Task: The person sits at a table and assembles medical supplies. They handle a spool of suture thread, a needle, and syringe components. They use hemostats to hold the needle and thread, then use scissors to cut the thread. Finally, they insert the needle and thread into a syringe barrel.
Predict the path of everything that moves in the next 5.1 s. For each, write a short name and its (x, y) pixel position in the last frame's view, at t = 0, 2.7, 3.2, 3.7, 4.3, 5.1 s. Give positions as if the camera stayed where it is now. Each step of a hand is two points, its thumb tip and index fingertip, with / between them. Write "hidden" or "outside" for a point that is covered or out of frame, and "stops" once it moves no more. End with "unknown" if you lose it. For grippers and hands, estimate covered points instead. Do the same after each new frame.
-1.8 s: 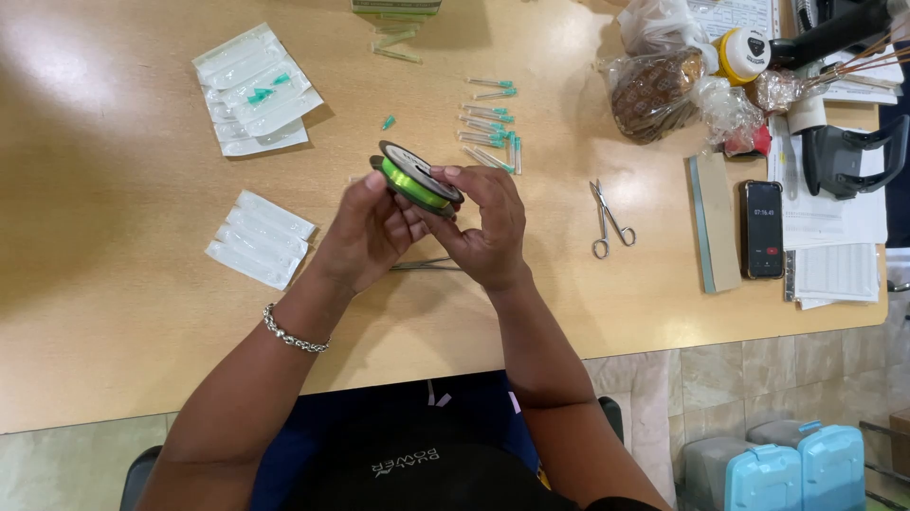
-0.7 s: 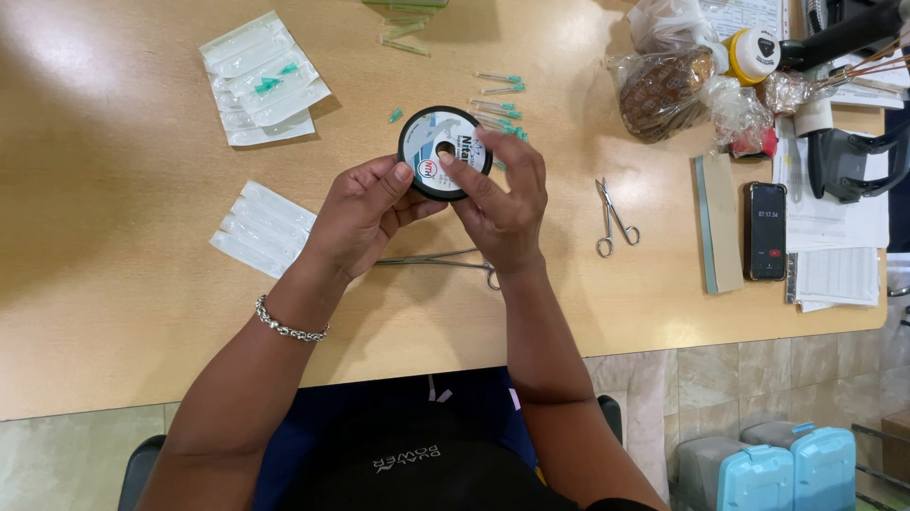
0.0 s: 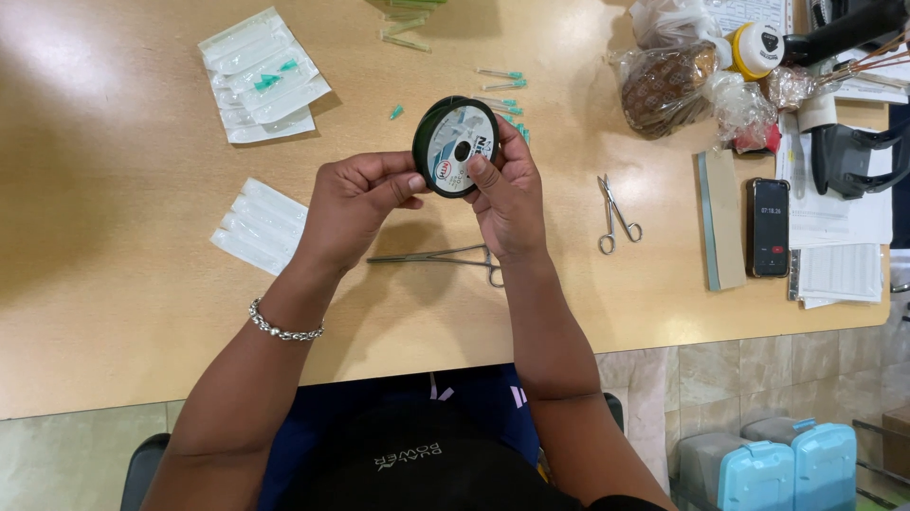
black spool of green thread with white label: (458, 148) (523, 336) (545, 316) (612, 208) (585, 143) (583, 143)
small steel scissors: (616, 214) (616, 214) (616, 214) (616, 214) (628, 213) (647, 212)
right hand: (474, 154)/(486, 116) (500, 291)/(485, 308) (513, 275)/(499, 290) (601, 164)/(590, 175) (596, 104)/(591, 104) (625, 235)/(633, 231)

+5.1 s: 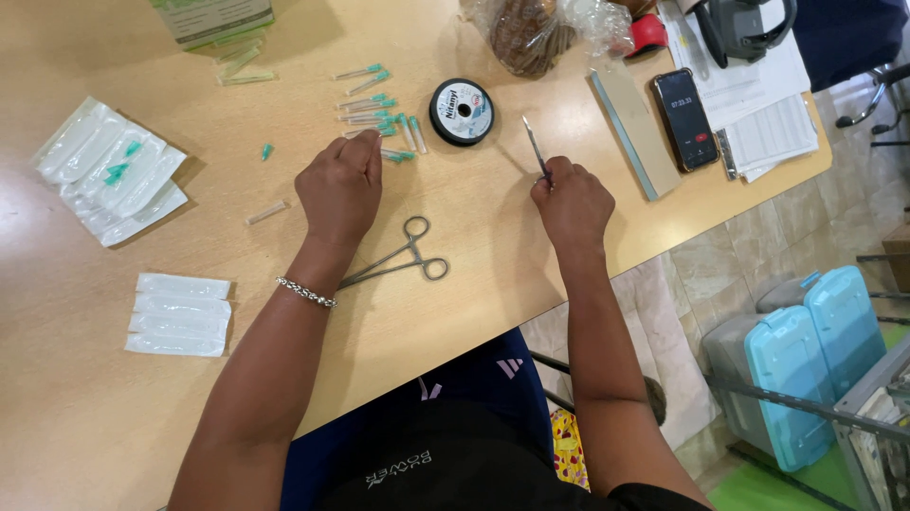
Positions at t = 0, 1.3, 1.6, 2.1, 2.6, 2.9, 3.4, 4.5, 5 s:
small steel scissors: (540, 159) (524, 164) (475, 203) stops
uncapped needle with green hub: hidden hidden hidden hidden hidden hidden (245, 189) (269, 213) (267, 214)
left hand: (376, 140)/(373, 135) (343, 136)/(348, 125) (340, 175)/(352, 167) (330, 198)/(341, 192) (326, 206)/(335, 193) (292, 185)/(301, 164) (255, 191)/(241, 174) (265, 201)/(267, 195) (268, 202)/(270, 196)
right hand: (542, 184)/(549, 177) (535, 186)/(536, 176) (457, 178)/(458, 163) (402, 145)/(398, 146) outside outside (310, 166)/(311, 152) (296, 204)/(300, 208) (311, 197)/(309, 196)

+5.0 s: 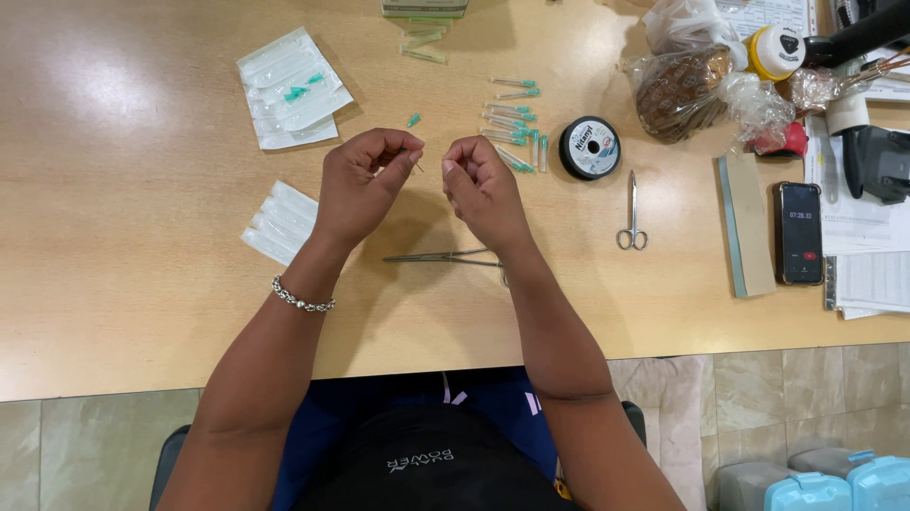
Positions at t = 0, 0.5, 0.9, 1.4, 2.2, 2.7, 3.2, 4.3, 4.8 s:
uncapped needle with green hub: (414, 162) (416, 164) (402, 145) (392, 138) (399, 143) stops
left hand: (416, 153)/(420, 148) (419, 157)/(423, 150) (406, 142)/(408, 129) (396, 134)/(397, 120) (400, 136)/(401, 127) stops
right hand: (450, 163)/(449, 162) (436, 167)/(440, 160) (448, 160)/(453, 153) (447, 164)/(452, 160) (432, 174)/(437, 174) stops

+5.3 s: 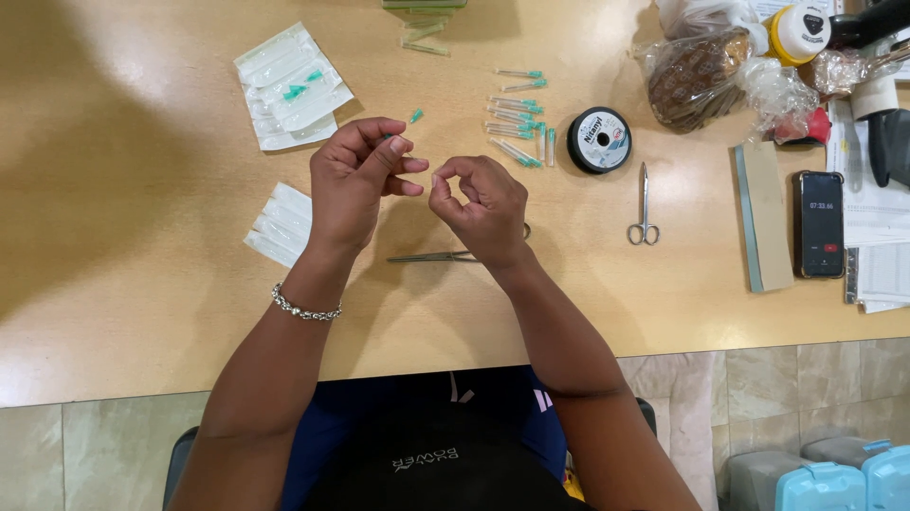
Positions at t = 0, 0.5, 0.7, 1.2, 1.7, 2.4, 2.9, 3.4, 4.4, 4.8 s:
uncapped needle with green hub: (400, 146) (399, 146) (400, 147) (402, 150) (403, 151) (404, 154) (405, 157) (407, 159) (410, 161) (400, 155)

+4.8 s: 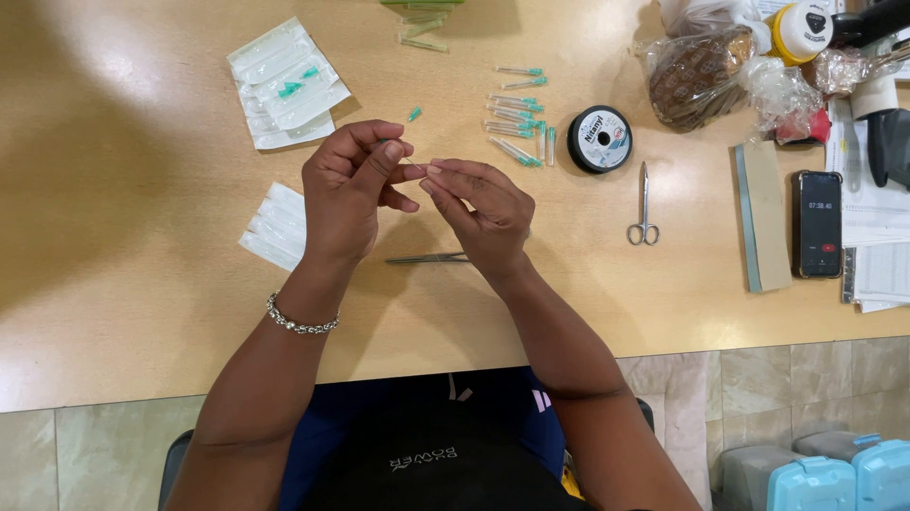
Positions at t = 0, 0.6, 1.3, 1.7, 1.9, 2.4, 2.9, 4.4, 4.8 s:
uncapped needle with green hub: (398, 155) (369, 136) (383, 141) (386, 138) (400, 146) (447, 192) (450, 192) (454, 198) (405, 158)
left hand: (393, 141)/(397, 132) (374, 130)/(370, 108) (389, 138)/(372, 108) (394, 141)/(366, 105) (409, 148)/(378, 110) (452, 192)/(436, 162) (454, 192)/(436, 162) (456, 190)/(450, 179) (404, 156)/(400, 142)
right hand: (425, 180)/(429, 171) (419, 195)/(444, 148) (428, 184)/(446, 155) (432, 180)/(452, 163) (437, 181)/(455, 161) (495, 144)/(491, 149) (503, 141)/(501, 145) (507, 116)/(500, 118) (446, 60)/(446, 67)

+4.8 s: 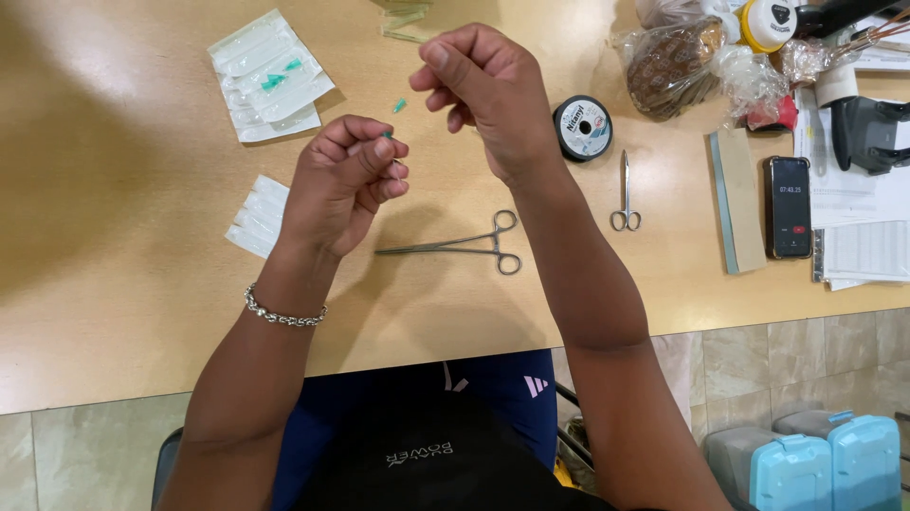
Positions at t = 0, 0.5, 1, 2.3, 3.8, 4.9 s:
uncapped needle with green hub: (392, 148) (374, 135) (391, 139) (433, 167) stops
left hand: (391, 145)/(387, 132) (373, 129)/(362, 122) (393, 141)/(390, 132) (433, 169)/(433, 161) stops
right hand: (430, 48)/(430, 56) (464, 82)/(495, 76) (489, 172)/(465, 174) (457, 120)/(452, 121) (438, 143)/(436, 134) (438, 136)/(434, 131)

